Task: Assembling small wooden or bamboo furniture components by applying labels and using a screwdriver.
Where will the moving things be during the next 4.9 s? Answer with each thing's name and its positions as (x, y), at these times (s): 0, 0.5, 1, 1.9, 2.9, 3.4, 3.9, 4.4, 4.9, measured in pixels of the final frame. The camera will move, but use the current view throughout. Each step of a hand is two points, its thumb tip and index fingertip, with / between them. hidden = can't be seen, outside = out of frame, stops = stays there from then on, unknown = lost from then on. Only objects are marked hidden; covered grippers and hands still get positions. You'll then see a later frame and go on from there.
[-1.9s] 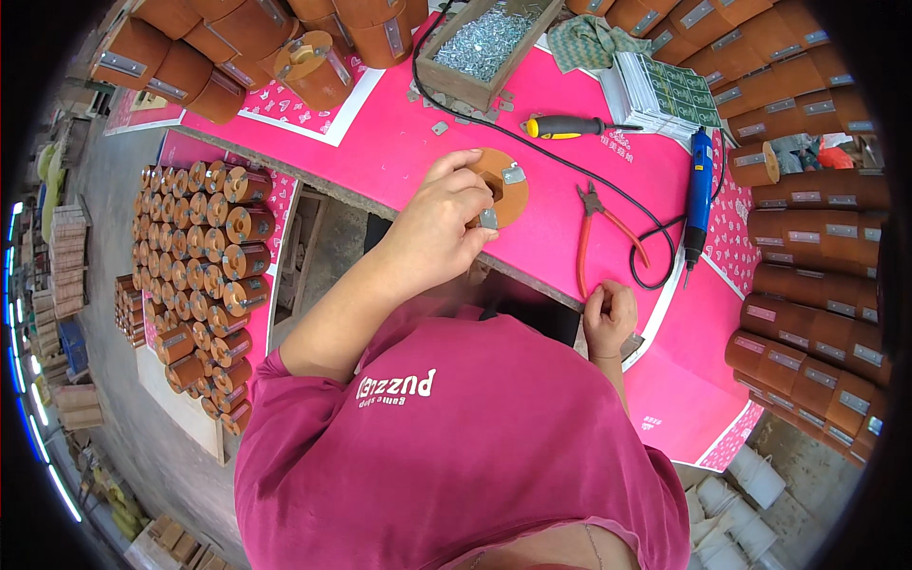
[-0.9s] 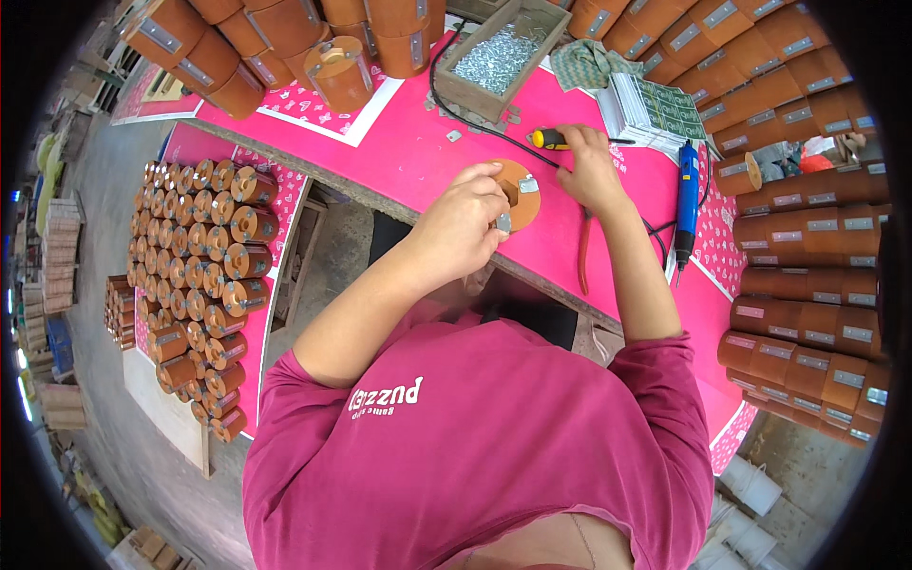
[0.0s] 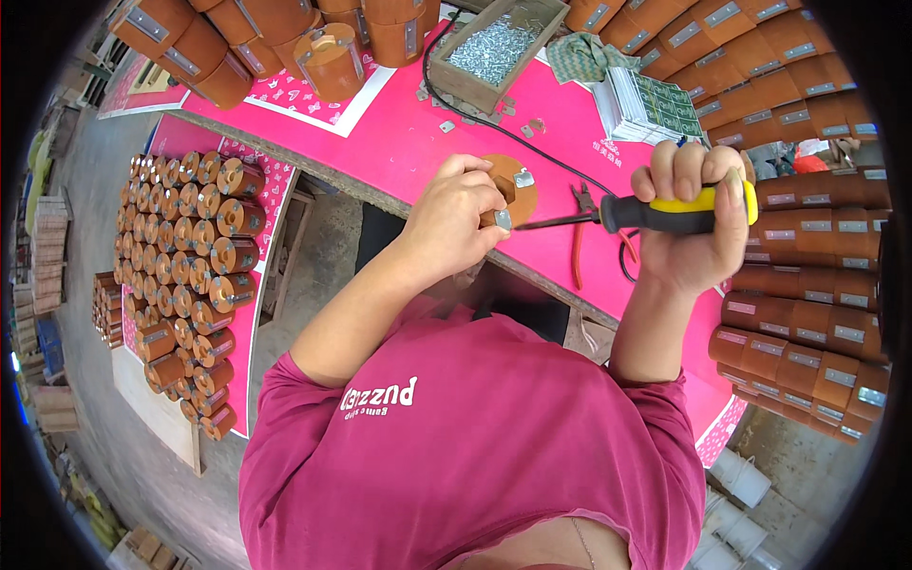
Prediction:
yellow and black screwdriver: (658, 212) (612, 185) (591, 180) (522, 166) (564, 139) (563, 117) (596, 150) (662, 192) (691, 215)
right hand: (728, 191)/(716, 175) (653, 157)/(663, 164) unknown

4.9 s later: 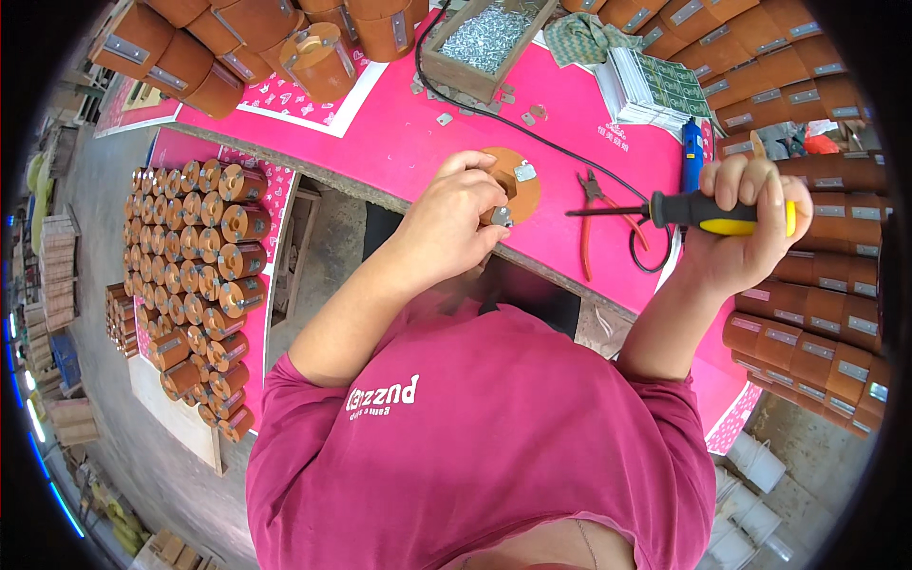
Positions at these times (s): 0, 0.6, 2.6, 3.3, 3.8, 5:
wooden cylinder leg with metal brackets: (504, 187) (502, 186) (467, 152) (424, 150) (189, 301) hidden
yellow and black screwdriver: (698, 212) (688, 258) (678, 263) (670, 252) (653, 221) (659, 232)
left hand: (501, 234)/(499, 205) (500, 230)/(498, 205) (497, 176)/(468, 164) (443, 196)/(420, 161) (199, 299)/(184, 308) (275, 115)/(255, 90)
right hand: (773, 186)/(787, 184) (731, 228)/(739, 229) (716, 230)/(724, 232) (721, 201)/(724, 206) (713, 157)/(715, 162) (672, 183)/(682, 191)

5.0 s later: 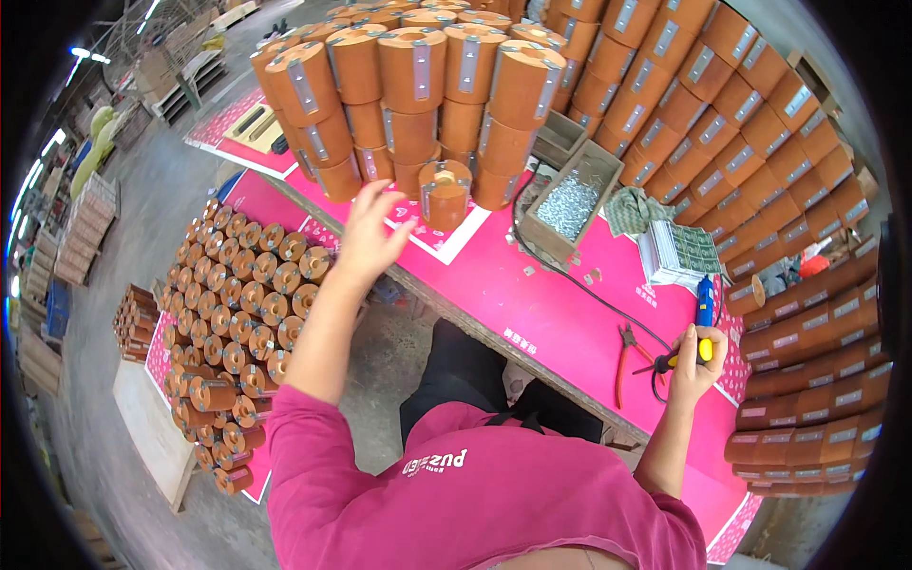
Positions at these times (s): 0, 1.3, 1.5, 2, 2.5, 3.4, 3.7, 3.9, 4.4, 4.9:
wooden cylinder leg with metal brackets: (445, 194) (579, 317) (577, 322) (576, 324) (578, 322) (579, 324) (568, 302) stops
green label sheet: (694, 249) (694, 249) (694, 249) (686, 244) (688, 232) (727, 198) (713, 231) (665, 313) (634, 384) (616, 391)
left hand: (406, 224)/(395, 195) (560, 351)/(572, 323) (559, 355)/(571, 327) (569, 356)/(569, 327) (572, 355)/(573, 326) (573, 356)/(572, 328) (560, 328)/(567, 298) (559, 330)/(574, 290) (586, 378)/(589, 373) (578, 379)/(578, 376)
right hand: (690, 328)/(697, 332) (621, 322)/(633, 318) (659, 288)/(669, 281) (702, 252)/(710, 253) (703, 224)/(706, 230) (757, 201)/(757, 206) (752, 219)/(751, 215) (673, 292)/(681, 281) (631, 355)/(634, 346) (589, 379)/(592, 366)

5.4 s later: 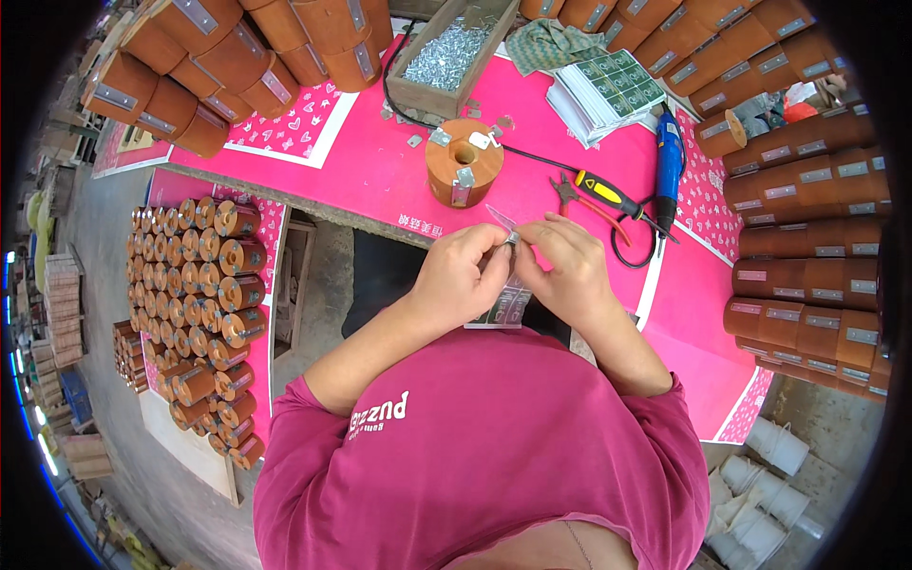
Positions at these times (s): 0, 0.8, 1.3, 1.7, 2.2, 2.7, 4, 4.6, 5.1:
wooden cylinder leg with metal brackets: (463, 162) (463, 162) (463, 162) (463, 162) (463, 162) (486, 218) (491, 236) (483, 197) (465, 195)
green label sheet: (507, 278) (584, 205) (569, 196) stops
small green label sticker: (512, 238) (553, 201) (539, 237) (524, 243) (569, 224) (537, 236) (505, 253) (499, 241) hidden
left hand: (501, 247)/(503, 243) (542, 224)/(530, 206) (528, 252)/(523, 252) (518, 260)/(507, 262) (483, 201)/(413, 143) (485, 203)/(476, 166) (496, 270)/(464, 166) (490, 235)/(459, 139) (466, 245)/(442, 149)
right hand: (522, 242)/(523, 230) (564, 208)/(564, 198) (551, 227)/(549, 216) (544, 233)/(546, 225) (585, 215)/(588, 214) (547, 222)/(558, 220) (505, 230)/(548, 194) (464, 259)/(518, 145) (494, 244)/(503, 162)

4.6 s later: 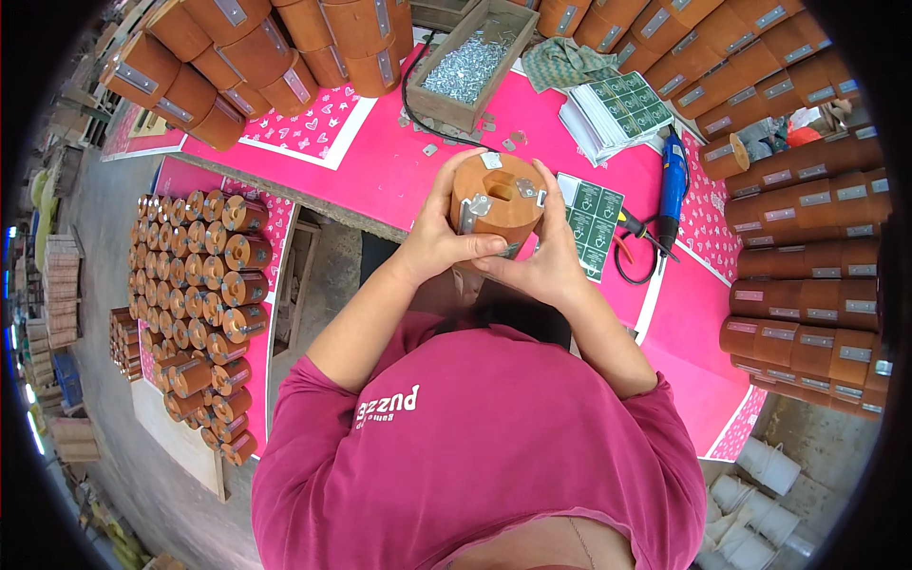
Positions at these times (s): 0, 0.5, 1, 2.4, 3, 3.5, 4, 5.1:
wooden cylinder leg with metal brackets: (497, 208) (478, 205) stops
left hand: (503, 244)/(476, 150) (476, 254)/(458, 159) (471, 247)/(470, 200) (468, 219)/(453, 182) (470, 242)/(466, 201) (493, 239)/(463, 167) (498, 246)/(478, 163) (497, 243)/(463, 164)
right hand: (475, 266)/(532, 159) (502, 254)/(516, 175) (506, 252)/(502, 190) (518, 223)/(535, 183) (505, 212)/(515, 180) (500, 185)/(488, 155) (507, 183)/(501, 154) (503, 195)/(489, 162)

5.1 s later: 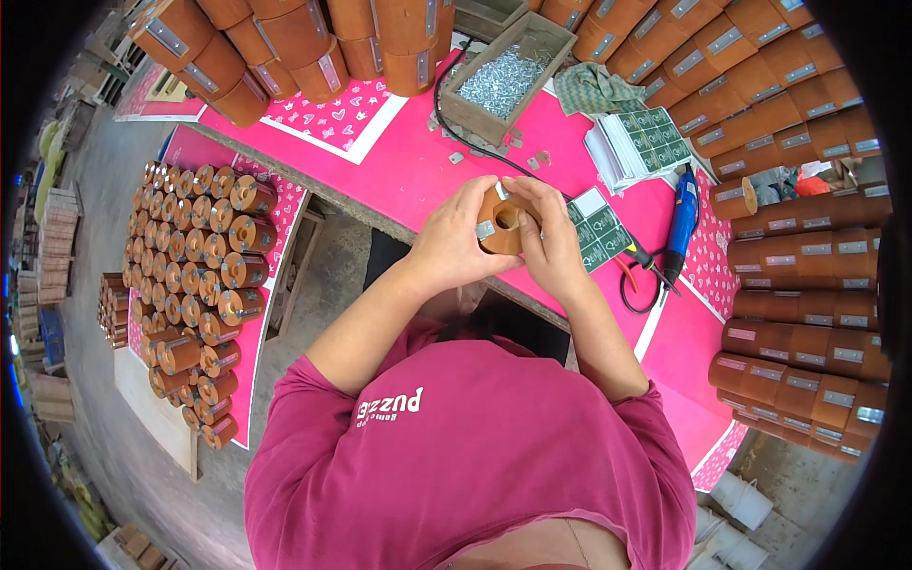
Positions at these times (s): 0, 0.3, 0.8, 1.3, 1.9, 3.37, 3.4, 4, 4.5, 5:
wooden cylinder leg with metal brackets: (506, 222) (509, 221) (518, 215) (327, 189) (162, 311) hidden hidden hidden hidden hidden
green label sheet: (596, 231) (596, 231) (596, 231) (569, 241) (636, 199) (657, 224) stops
wooden cylinder leg with metal brackets: hidden hidden hidden (181, 30) (181, 30) (176, 21) (178, 19) (296, 62) (498, 232) (497, 232)
left hand: (514, 260)/(493, 178) (514, 260)/(501, 189) (520, 249)/(515, 220) (357, 222)/(326, 201) (178, 308)/(163, 307) (194, 26)/(143, 23) (199, 20)/(147, 18) (323, 98)/(244, 41) (502, 273)/(481, 207) (495, 278)/(494, 243)
right hand: (526, 214)/(518, 180) (550, 218)/(555, 187) (545, 250)/(543, 214) (552, 231)/(564, 182) (560, 223)/(560, 182) (567, 255)/(571, 231) (569, 257)/(574, 232) (572, 257)/(577, 232) (534, 259)/(545, 218) (531, 259)/(539, 214)

